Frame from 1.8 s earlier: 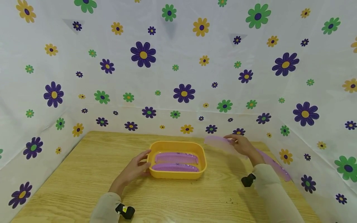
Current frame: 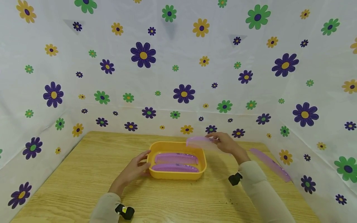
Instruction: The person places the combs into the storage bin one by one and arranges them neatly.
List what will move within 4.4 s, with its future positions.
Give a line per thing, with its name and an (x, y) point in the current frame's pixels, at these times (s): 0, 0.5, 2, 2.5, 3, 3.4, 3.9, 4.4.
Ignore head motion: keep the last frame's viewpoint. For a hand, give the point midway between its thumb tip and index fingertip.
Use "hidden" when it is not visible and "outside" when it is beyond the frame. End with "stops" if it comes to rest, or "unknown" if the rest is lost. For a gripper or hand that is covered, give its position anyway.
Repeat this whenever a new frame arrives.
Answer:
translucent purple comb: (207, 145) (203, 146) (195, 148) (192, 148) (189, 149) (186, 149) (183, 149) (181, 149)
right hand: (210, 138) (206, 139) (197, 141) (195, 142) (192, 142) (188, 142) (185, 142) (181, 142)

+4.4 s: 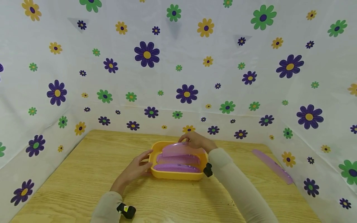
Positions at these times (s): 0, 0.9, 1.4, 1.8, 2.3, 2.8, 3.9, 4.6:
translucent purple comb: (183, 149) (179, 152) (178, 153) (177, 154) (177, 155) (177, 155) (178, 158) (178, 158)
right hand: (184, 142) (180, 144) (180, 147) (179, 147) (181, 149) (180, 149) (183, 149) (192, 147)

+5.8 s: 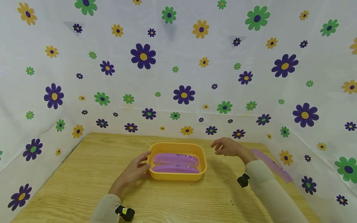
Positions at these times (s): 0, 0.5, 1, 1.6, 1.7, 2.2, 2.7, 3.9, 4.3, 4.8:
right hand: (213, 150) (221, 152) (228, 153) (238, 154) (240, 155) (248, 157) (254, 157) (263, 156) (263, 156) (262, 162)

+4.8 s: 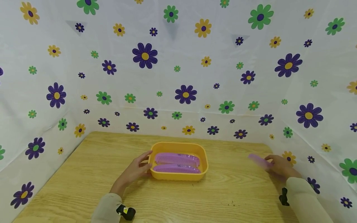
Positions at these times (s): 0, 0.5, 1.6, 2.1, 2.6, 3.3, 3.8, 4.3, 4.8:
translucent purple comb: (270, 167) (268, 168) (259, 165) (252, 160) (244, 156) (231, 154) (223, 154) (217, 153) (209, 153)
right hand: (264, 162) (264, 161) (253, 154) (244, 150) (237, 147) (224, 146) (217, 146) (211, 145) (204, 146)

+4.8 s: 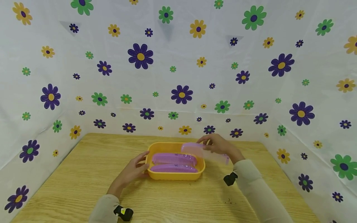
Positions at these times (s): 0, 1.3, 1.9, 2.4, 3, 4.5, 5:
translucent purple comb: (205, 152) (196, 154) (189, 156) (185, 156) (180, 158) (174, 166) (174, 167)
right hand: (201, 145) (191, 148) (185, 149) (181, 150) (176, 151) (170, 159) (171, 161)

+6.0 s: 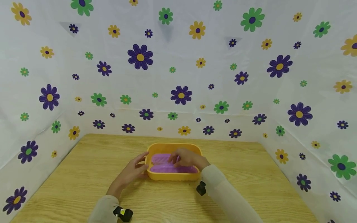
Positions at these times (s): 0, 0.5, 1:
right hand: (173, 163) (175, 160) (182, 155)

